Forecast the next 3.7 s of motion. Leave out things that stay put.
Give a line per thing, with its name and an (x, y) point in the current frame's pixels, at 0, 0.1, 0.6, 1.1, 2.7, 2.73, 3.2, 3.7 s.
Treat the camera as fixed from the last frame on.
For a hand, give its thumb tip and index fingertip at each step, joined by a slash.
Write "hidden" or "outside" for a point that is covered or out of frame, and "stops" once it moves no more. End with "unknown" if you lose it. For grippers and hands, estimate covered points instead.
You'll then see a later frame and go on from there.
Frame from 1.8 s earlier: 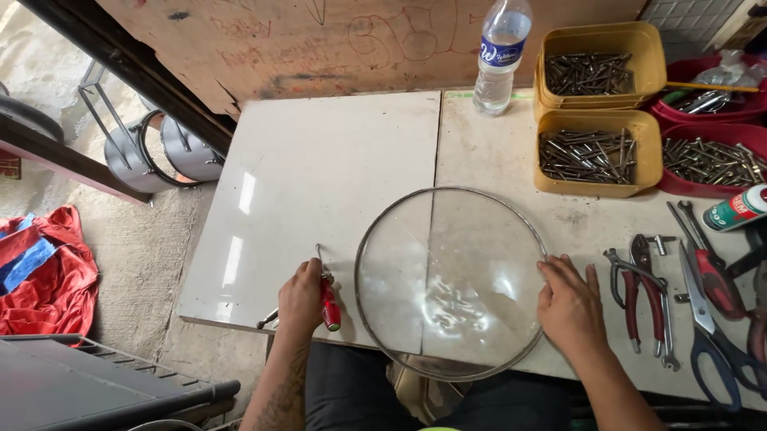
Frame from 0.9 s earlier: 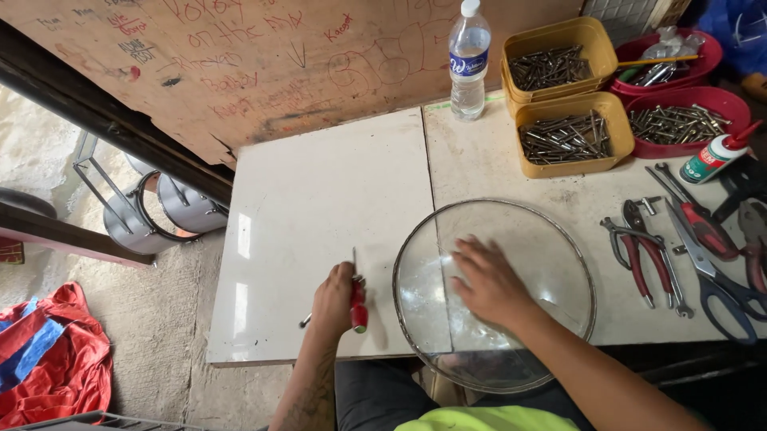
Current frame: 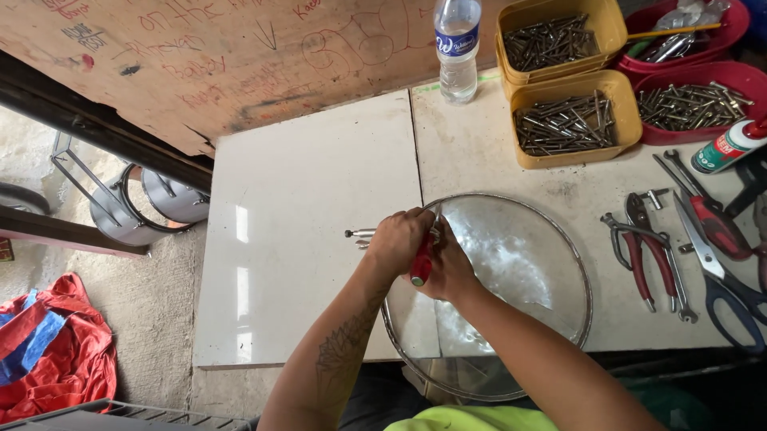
right hand: (397, 268)/(409, 242) (398, 269)/(409, 242) (396, 264)/(407, 242) (393, 262)/(406, 234) (433, 235)/(418, 237) (432, 236)/(417, 238) (410, 258)/(406, 249) (430, 233)/(420, 236)

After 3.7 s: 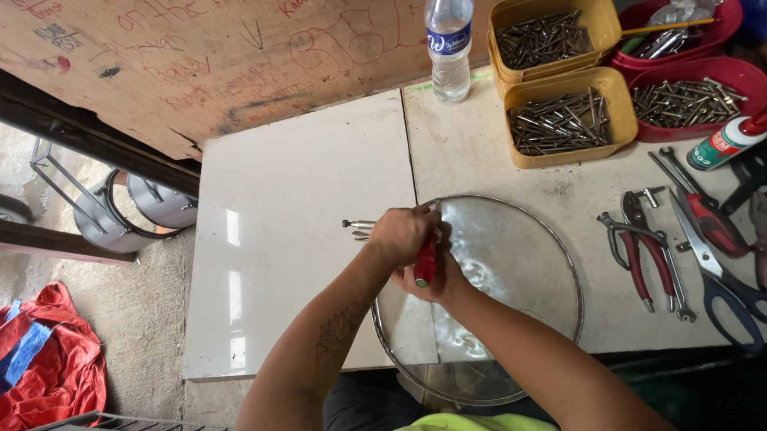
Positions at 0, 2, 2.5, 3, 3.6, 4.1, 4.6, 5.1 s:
red-handled screwdriver with locking pliers: (428, 247) (434, 244) (437, 249) (437, 243) (439, 245) (443, 245) (442, 240) (447, 248)
left hand: (431, 235)/(431, 227) (439, 237)/(437, 224) (441, 236)/(437, 225) (443, 236)/(439, 225) (446, 237)/(442, 226) (446, 237)/(443, 227) (447, 235)/(443, 224) (443, 245)/(448, 225)
right hand: (425, 235)/(415, 239) (400, 264)/(402, 262) (396, 266)/(400, 269) (402, 268)/(409, 264) (396, 265)/(397, 257) (392, 267)/(396, 252) (401, 267)/(408, 264) (400, 266)/(407, 267)

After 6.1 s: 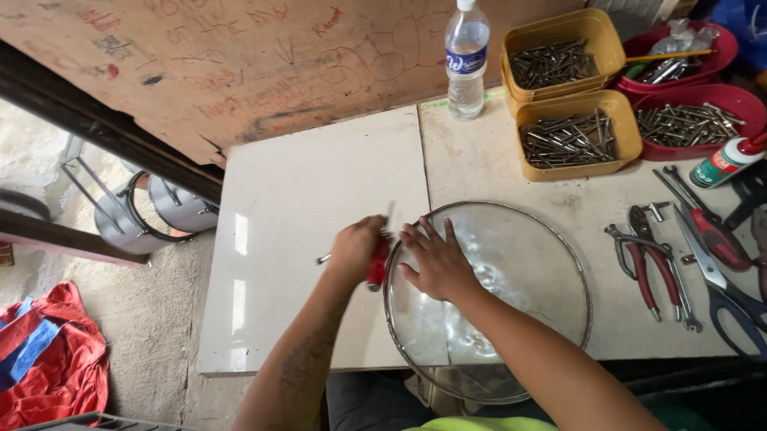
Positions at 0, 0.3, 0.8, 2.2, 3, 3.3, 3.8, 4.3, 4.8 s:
red-handled screwdriver with locking pliers: (381, 251) (336, 296) (344, 305) (338, 307) (339, 306) (325, 291) (414, 249) (448, 248) (448, 250)
left hand: (388, 244)/(386, 231) (335, 286)/(333, 272) (335, 301)/(333, 283) (336, 282)/(325, 287) (322, 308)/(323, 285) (312, 288)/(319, 275) (415, 235)/(419, 228) (454, 244)/(452, 233) (454, 241)/(449, 234)
right hand: (400, 270)/(402, 240) (402, 269)/(402, 236) (409, 269)/(408, 236) (403, 268)/(402, 236) (404, 269)/(403, 237) (402, 268)/(402, 236) (400, 268)/(407, 246) (407, 253)/(407, 246) (421, 242)/(411, 245)

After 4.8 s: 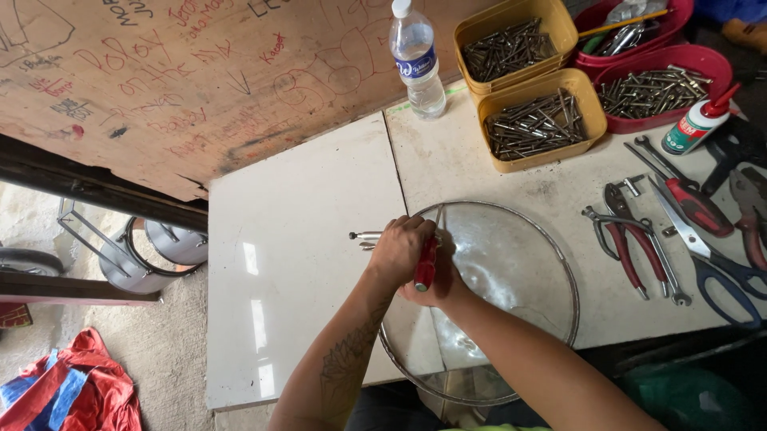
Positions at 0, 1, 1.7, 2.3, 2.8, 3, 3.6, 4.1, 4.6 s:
right hand: (403, 248)/(395, 252) (424, 249)/(415, 249) (431, 243)/(419, 248) (401, 285)/(406, 278) (404, 282)/(411, 279) (397, 287)/(410, 283) stops

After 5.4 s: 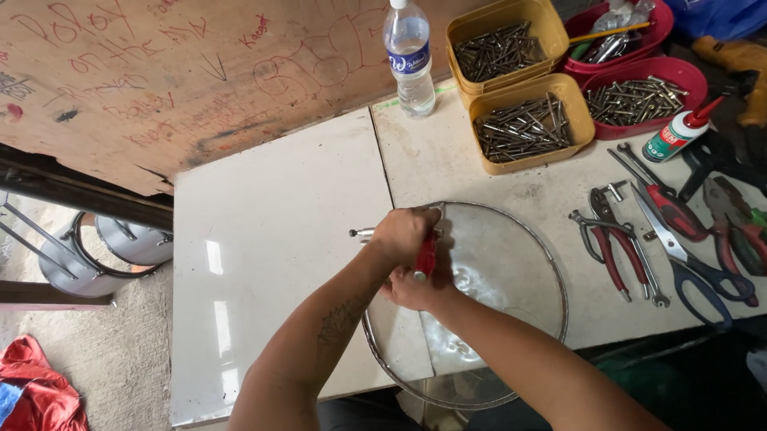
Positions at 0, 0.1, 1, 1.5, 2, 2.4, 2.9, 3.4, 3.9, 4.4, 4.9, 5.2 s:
red-handled screwdriver with locking pliers: (429, 245) (431, 258) (433, 257) (416, 251) (304, 298) (389, 274) (404, 264) (399, 254) (395, 253) (403, 257) (403, 252) (402, 251)
left hand: (434, 242)/(428, 231) (431, 249)/(431, 235) (435, 247)/(434, 231) (423, 242)/(418, 229) (332, 302)/(313, 278) (385, 265)/(385, 248) (401, 252)/(401, 248) (399, 248)/(397, 242) (398, 244)/(399, 239) (406, 245)/(403, 240) stops
right hand: (376, 288)/(393, 275) (378, 286)/(394, 276) (376, 285)/(392, 278) (376, 280)/(383, 268) (376, 313)/(355, 287) (373, 319)/(372, 263) (369, 319)/(380, 254) (361, 323)/(379, 258) (366, 320)/(381, 271) (367, 317)/(386, 285) (368, 317)/(379, 276) (369, 318)/(375, 273)

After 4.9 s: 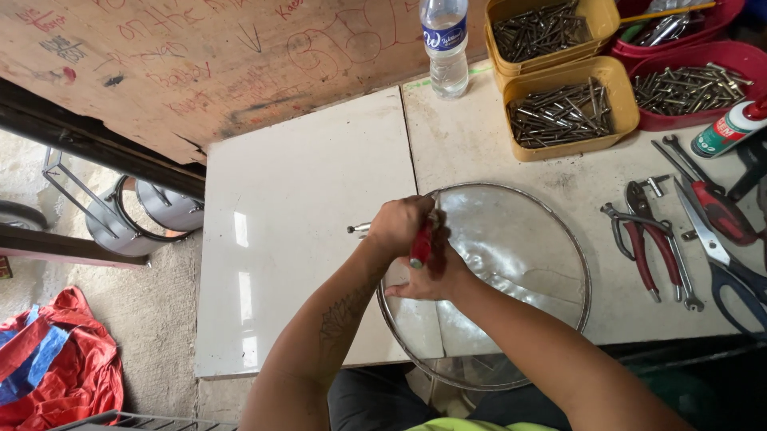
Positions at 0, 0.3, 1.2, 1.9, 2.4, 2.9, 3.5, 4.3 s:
right hand: (384, 294)/(398, 255) (385, 295)/(394, 253) (379, 296)/(390, 253) (378, 294)/(395, 254) (379, 293)/(394, 258) (387, 289)/(403, 254) (383, 294)/(399, 259) (384, 290)/(405, 239)

